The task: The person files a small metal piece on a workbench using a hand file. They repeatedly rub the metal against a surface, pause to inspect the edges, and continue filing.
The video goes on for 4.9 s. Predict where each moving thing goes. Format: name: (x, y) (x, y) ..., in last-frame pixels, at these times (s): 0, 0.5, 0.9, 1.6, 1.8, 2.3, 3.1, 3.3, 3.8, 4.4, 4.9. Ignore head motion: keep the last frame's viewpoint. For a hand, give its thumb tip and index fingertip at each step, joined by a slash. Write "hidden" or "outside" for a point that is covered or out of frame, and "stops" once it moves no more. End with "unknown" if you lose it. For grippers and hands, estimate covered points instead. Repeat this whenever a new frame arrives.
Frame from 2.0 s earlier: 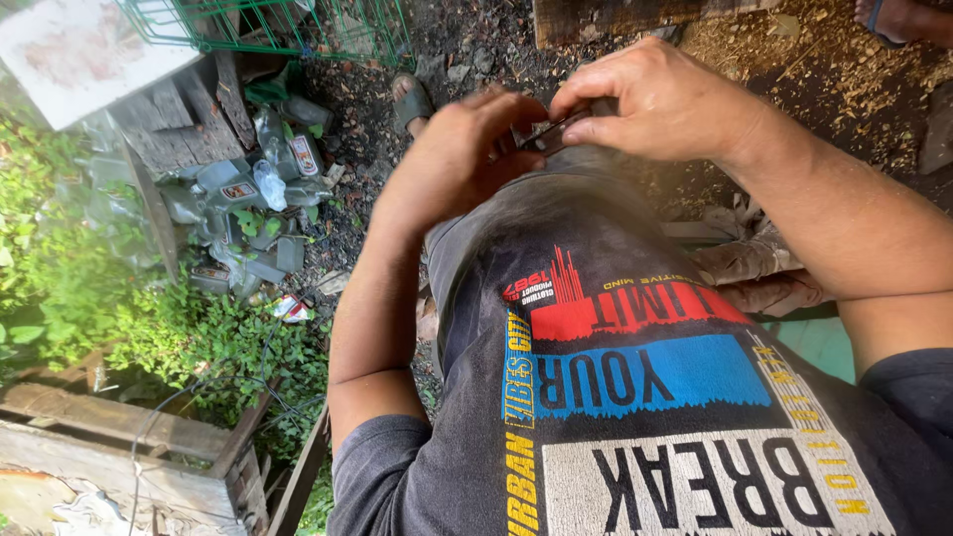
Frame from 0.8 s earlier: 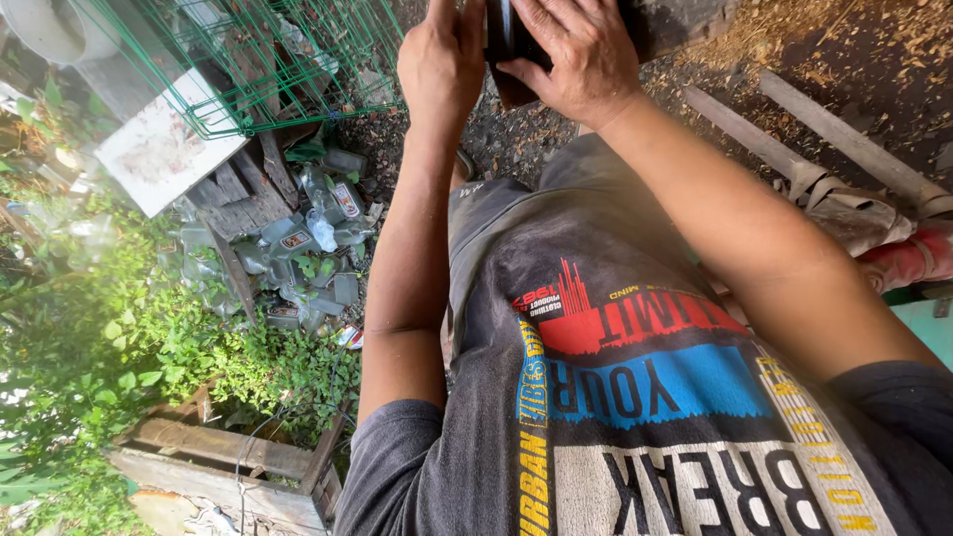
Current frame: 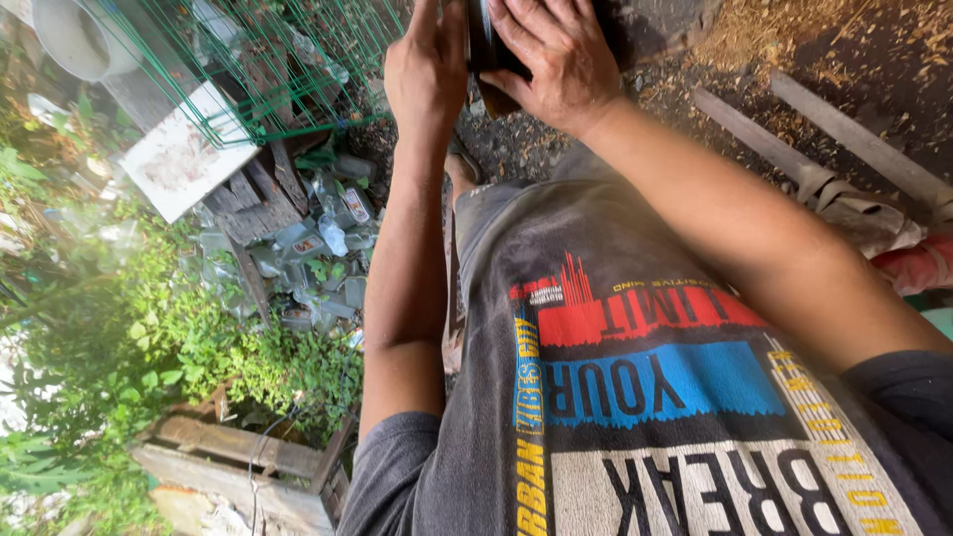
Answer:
dark sharpening stone: (488, 33) (493, 40) (491, 39) (494, 35) (492, 37) (489, 1) outside outside (495, 3) outside (498, 42)
left hand: (459, 13)/outside outside/(448, 10) outside/(449, 9) outside/(450, 16) outside/(448, 12) (463, 15)/outside (472, 28)/outside (474, 18)/outside (473, 56)/(442, 5) (475, 42)/outside (470, 27)/outside
right hand: (490, 75)/outside (494, 86)/(506, 17) (495, 87)/(506, 18) (492, 83)/(502, 14) (492, 83)/(502, 15) (490, 88)/(505, 18) (498, 79)/(511, 9) (511, 88)/(509, 24) (511, 73)/(515, 7) (506, 76)/(520, 12) (511, 106)/(511, 52)

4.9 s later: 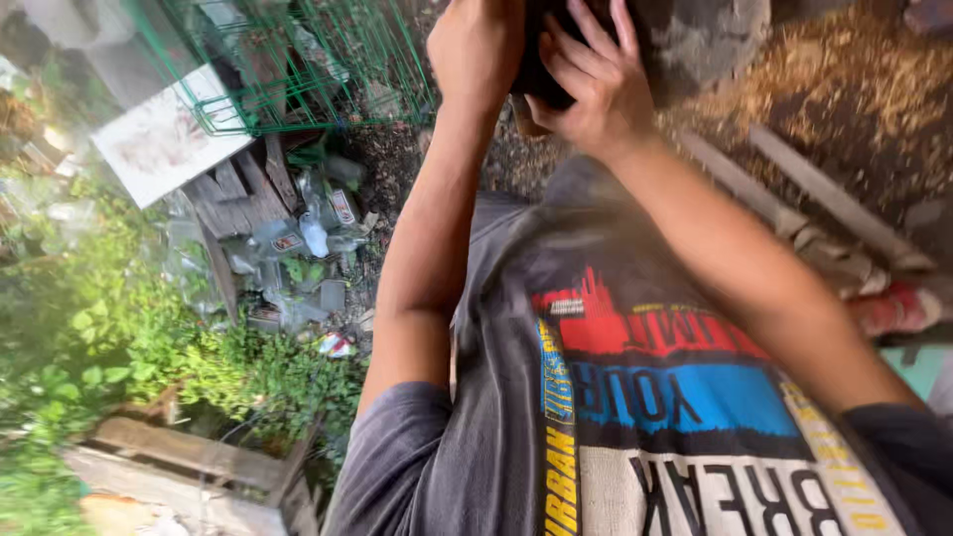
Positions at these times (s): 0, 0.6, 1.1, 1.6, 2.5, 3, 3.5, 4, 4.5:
slotted metal planer blade: hidden hidden (527, 22) (516, 89) (522, 66) (512, 3) (521, 19) (529, 34) outside
dark sharpening stone: (536, 48) (552, 3) (554, 11) (546, 38) outside outside (553, 8) outside outside
left hand: (510, 30)/outside outside (538, 5)/outside (520, 2)/outside (530, 18)/outside (519, 40)/outside outside (536, 34)/outside (536, 5)/outside
right hand: (540, 111)/(547, 59) (551, 88)/(566, 35) (553, 95)/(569, 33) (555, 103)/(567, 46) (550, 72)/(569, 6) (548, 100)/(559, 43) (551, 98)/(565, 49) (562, 83)/(578, 17) (560, 90)/(573, 29)

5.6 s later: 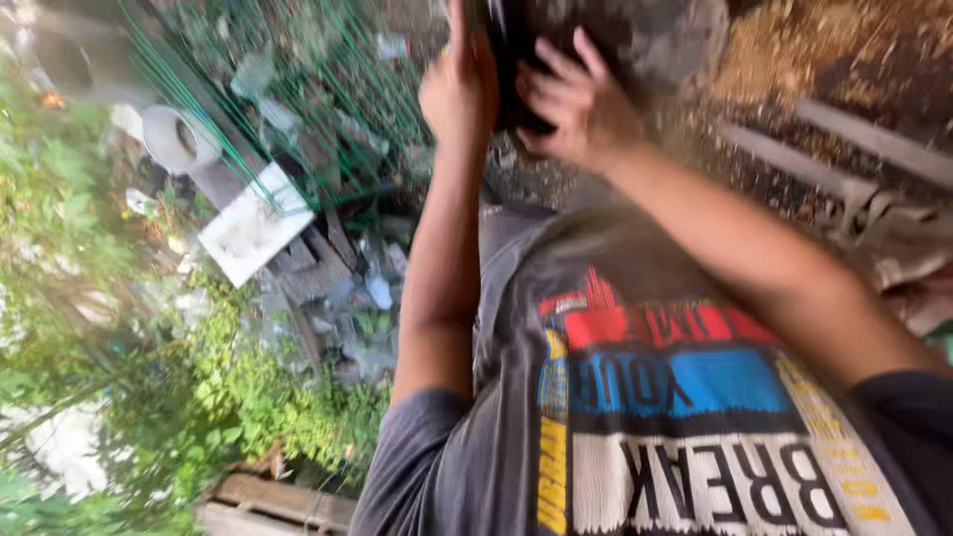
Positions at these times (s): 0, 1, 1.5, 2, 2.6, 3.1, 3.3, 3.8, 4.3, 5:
slotted metal planer blade: hidden hidden (480, 162) (408, 199) (511, 72) (496, 69) (494, 64) (493, 69) (493, 74) (476, 32)
dark sharpening stone: (503, 57) (502, 87) (478, 48) (572, 13) (537, 106) (529, 100) (525, 100) (522, 105) (519, 89) (503, 90)
left hand: (478, 62)/(452, 25) (474, 57)/(453, 34) (478, 155)/(450, 122) (423, 218)/(407, 191) (518, 73)/(499, 54) (503, 81)/(476, 44) (499, 80)/(469, 43) (495, 81)/(482, 53) (504, 99)/(465, 55) (489, 97)/(458, 57)
right hand: (523, 141)/(524, 95) (523, 145)/(517, 101) (529, 75)/(506, 38) (587, 44)/(628, 4) (548, 176)/(543, 95) (537, 176)/(533, 97) (532, 174)/(531, 98) (526, 179)/(528, 106) (534, 166)/(533, 92) (529, 185)/(525, 108)

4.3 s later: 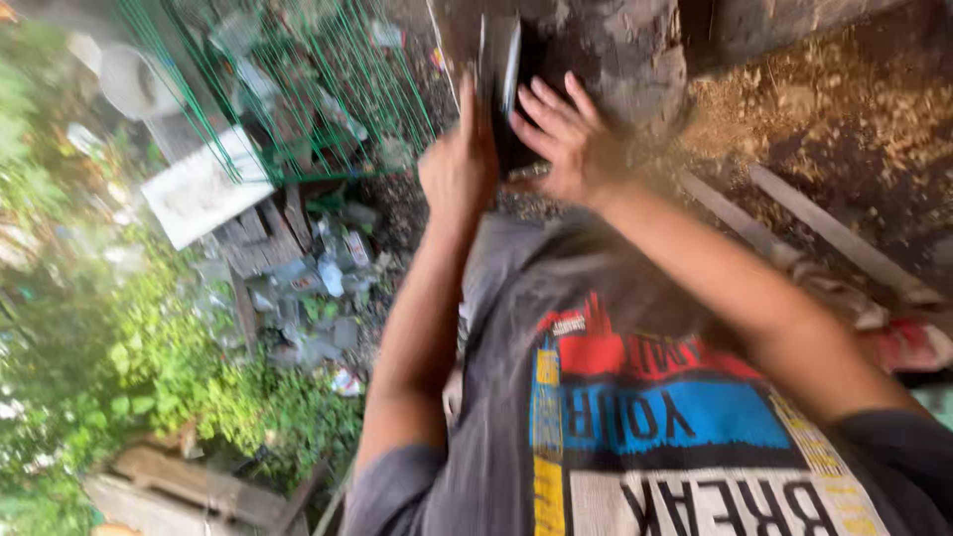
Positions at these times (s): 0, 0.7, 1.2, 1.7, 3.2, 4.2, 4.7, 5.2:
slotted metal planer blade: (481, 67) (472, 18) (468, 44) (464, 34) (483, 19) (487, 72) (502, 9) (503, 77)
dark sharpening stone: (505, 89) (489, 87) (492, 69) (487, 68) (504, 70) (509, 61) (516, 77) (523, 85)
left hand: (487, 96)/(456, 39) (472, 90)/(448, 39) (468, 76)/(446, 24) (473, 94)/(454, 47) (486, 69)/(464, 18) (492, 93)/(470, 39) (497, 71)/(480, 19) (503, 82)/(487, 25)
right hand: (505, 172)/(517, 96) (497, 190)/(507, 110) (491, 164)/(500, 85) (495, 172)/(504, 96) (500, 170)/(520, 93) (511, 163)/(528, 88) (512, 178)/(528, 103) (522, 171)/(535, 92)

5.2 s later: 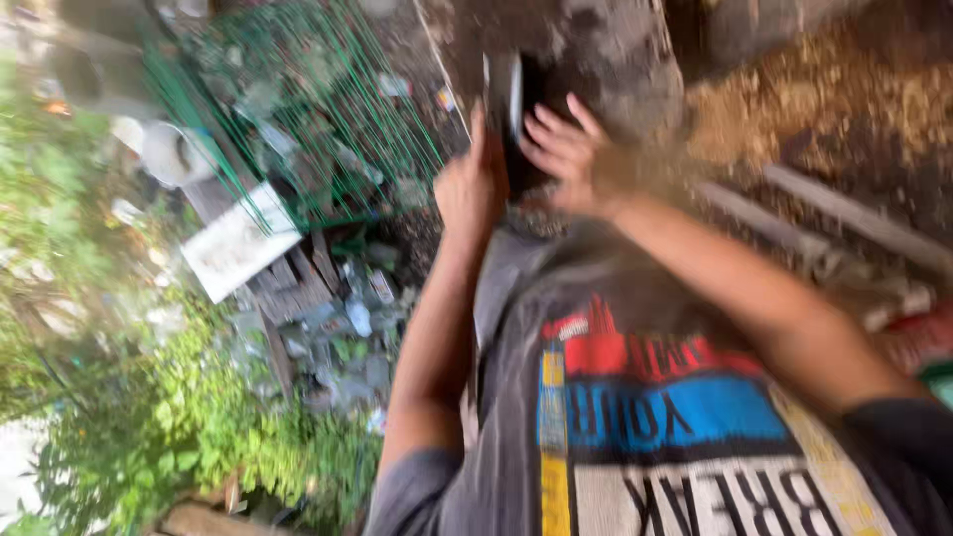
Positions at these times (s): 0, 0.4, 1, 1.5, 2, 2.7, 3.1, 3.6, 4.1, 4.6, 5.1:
slotted metal planer blade: (490, 112) (484, 47) (489, 41) (497, 136) (482, 58) (491, 89) (486, 100) (435, 265) (461, 211) (591, 206) (608, 235)
dark sharpening stone: (509, 116) (507, 108) (516, 100) (514, 107) (507, 116) (513, 94) (508, 111) (467, 153) stops
left hand: (491, 116)/(466, 69) (491, 109)/(464, 63) (492, 99)/(468, 55) (497, 122)/(472, 70) (491, 104)/(467, 54) (499, 119)/(474, 72) (490, 105)/(476, 68) (446, 285)/(455, 266) (418, 241)/(472, 233) (533, 247)/(540, 226) (538, 257)/(545, 233)
right hand: (520, 195)/(522, 120) (520, 208)/(520, 136) (525, 206)/(522, 132) (534, 187)/(525, 116) (521, 207)/(524, 131) (523, 194)/(530, 120) (522, 196)/(525, 121) (532, 207)/(522, 189) (481, 210)/(473, 203) (620, 225)/(608, 214) (642, 254)/(628, 235)

